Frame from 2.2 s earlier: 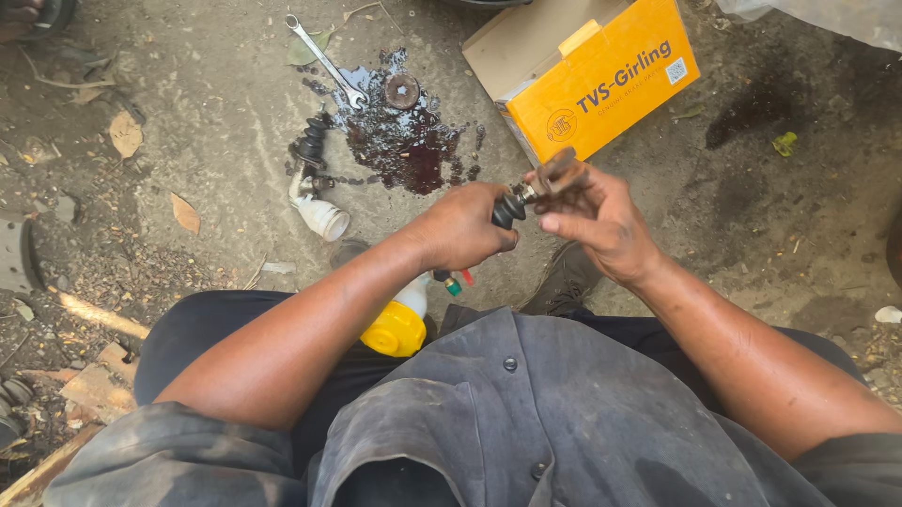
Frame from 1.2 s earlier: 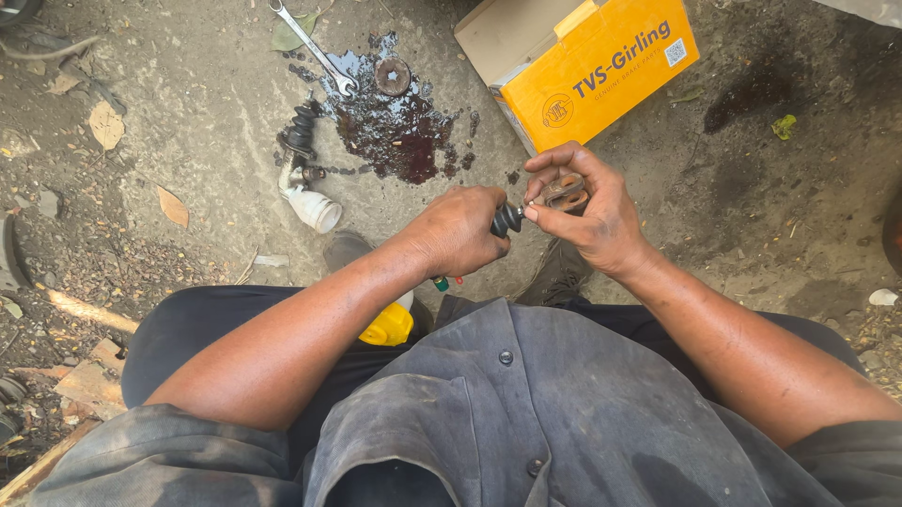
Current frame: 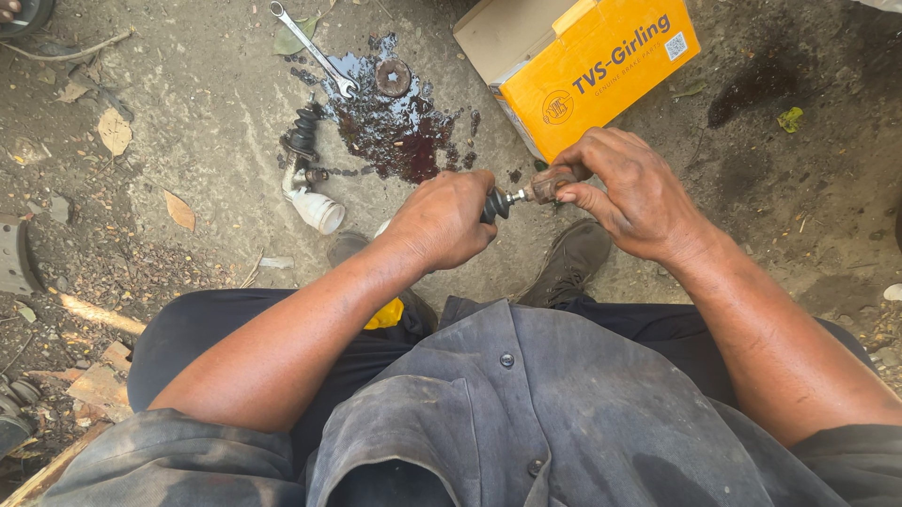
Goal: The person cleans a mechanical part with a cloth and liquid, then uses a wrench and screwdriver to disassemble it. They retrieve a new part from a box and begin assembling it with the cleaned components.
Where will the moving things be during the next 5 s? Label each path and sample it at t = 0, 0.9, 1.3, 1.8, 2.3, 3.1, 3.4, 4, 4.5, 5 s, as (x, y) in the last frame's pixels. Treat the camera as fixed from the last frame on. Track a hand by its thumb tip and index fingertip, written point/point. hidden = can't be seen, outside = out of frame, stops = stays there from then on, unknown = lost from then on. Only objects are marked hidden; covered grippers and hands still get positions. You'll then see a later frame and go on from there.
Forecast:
master cylinder with yellow-capped reservoir: (423, 258) (430, 262) (440, 245) (383, 254) (342, 296) (344, 301) (360, 249) (442, 191) (462, 202) (415, 242)
rusty metal clevis fork: (552, 184) (559, 191) (556, 117) (431, 88) (297, 140) (295, 153) (330, 78) outside (494, 39) (448, 129)
silver combination wrench: (313, 49) (313, 49) (313, 49) (313, 49) (336, 61) (270, 30) outside (615, 57) (620, 119) (610, 186)
left hand: (486, 230)/(479, 207) (492, 233)/(486, 211) (519, 194)/(501, 171) (436, 165)/(421, 153) (357, 201)/(344, 203) (360, 214)/(346, 221) (390, 162)/(377, 160) (478, 86)/(458, 7) (484, 104)/(476, 123) (446, 158)/(436, 153)
right hand: (556, 199)/(565, 172) (560, 171)/(566, 183) (536, 231)/(524, 182) (349, 77)/(345, 60) (312, 31)/(318, 16) (295, 48)/(288, 31) outside (663, 87)/(647, 85) (605, 140)/(616, 156) (537, 189)/(559, 176)

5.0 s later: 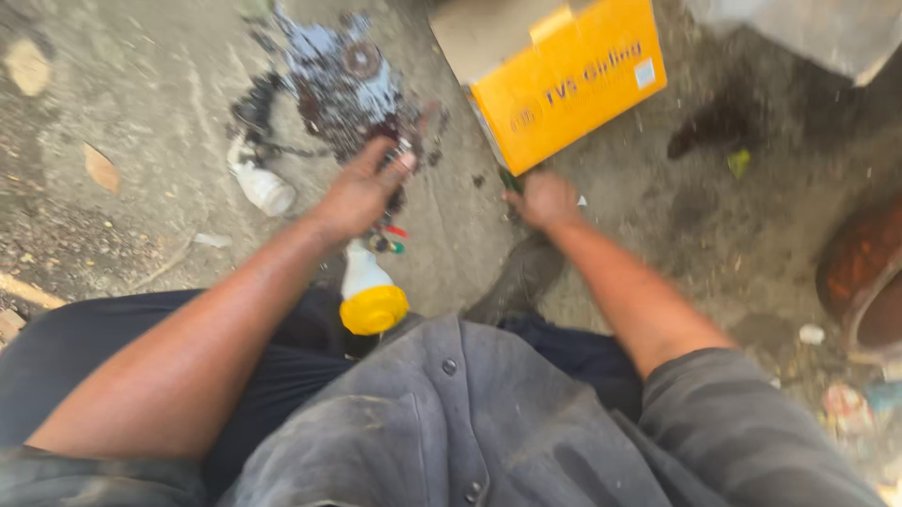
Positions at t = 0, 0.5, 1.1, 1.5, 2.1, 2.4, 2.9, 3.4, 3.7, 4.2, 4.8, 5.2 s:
master cylinder with yellow-capped reservoir: (372, 237) (362, 229) (353, 218) (357, 210) (366, 210) (369, 208) (388, 219) (385, 215) (388, 218) stops
rusty metal clevis fork: (420, 124) (427, 134) (420, 139) (420, 144) (436, 155) (437, 151) (448, 164) stops
silver combination wrench: (575, 204) (562, 207) (562, 207) (562, 207) (562, 207) (562, 207) (544, 226) (531, 220) (463, 173) (439, 159) (454, 190) (451, 185)
green-handled screwdriver: (503, 172) (484, 217) (488, 194) (475, 204) (488, 210) (481, 200) (468, 178) stops
left hand: (414, 153)/(405, 147) (416, 168)/(410, 182) (411, 169)/(409, 169) (410, 153)/(393, 152) (425, 172)/(405, 163) (431, 173)/(408, 156) (442, 185)/(421, 159) (439, 183)/(415, 168) (438, 189)/(416, 176) (438, 191)/(415, 176) (438, 191)/(415, 178) (441, 182)/(416, 163)
right hand: (504, 198)/(527, 187) (498, 248)/(503, 227) (485, 230)/(483, 199) (501, 248)/(506, 236) (515, 247)/(511, 230) (506, 230)/(502, 212) (556, 201)/(566, 198) (538, 202)/(539, 207) (473, 176)/(472, 181) (441, 151)/(444, 153) (487, 213)/(476, 204) (454, 187)/(453, 185)

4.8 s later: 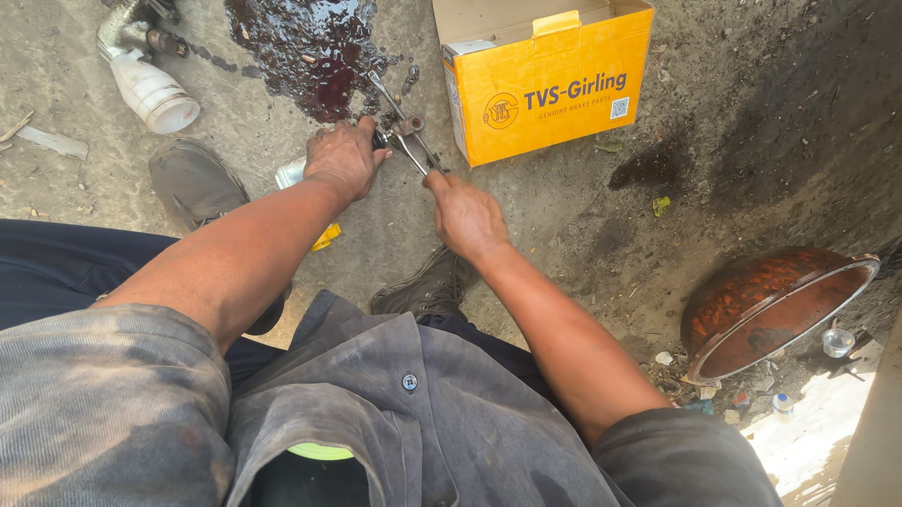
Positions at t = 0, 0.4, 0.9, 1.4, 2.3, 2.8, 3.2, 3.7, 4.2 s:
master cylinder with yellow-capped reservoir: (321, 172) (319, 176) (321, 168) (327, 173) (331, 172) (334, 183) (331, 174) (326, 174) (331, 192)
rusty metal clevis fork: (407, 127) (406, 126) (405, 124) (413, 125) (418, 126) (420, 128) (418, 129) (417, 129) (425, 150)
silver combination wrench: (414, 159) (415, 153) (416, 144) (418, 134) (422, 158) (422, 167) (422, 165) (480, 174) (478, 209)
green-handled screwdriver: (421, 142) (421, 142) (421, 142) (421, 142) (421, 142) (421, 142) (421, 142) (437, 156) (440, 191)
left hand: (390, 155)/(366, 133) (396, 146)/(371, 115) (387, 146)/(364, 119) (393, 153)/(369, 130) (398, 153)/(374, 133) (403, 153)/(378, 144) (400, 156)/(374, 145) (397, 159)/(370, 142) (403, 176)/(380, 157)
right hand: (439, 193)/(429, 180) (422, 158)/(420, 155) (437, 39)/(432, 20) (433, 155)/(425, 146) (442, 190)/(440, 180) (434, 191)/(435, 184) (440, 196)/(438, 184) (471, 192)/(481, 181) (468, 244)/(478, 234)

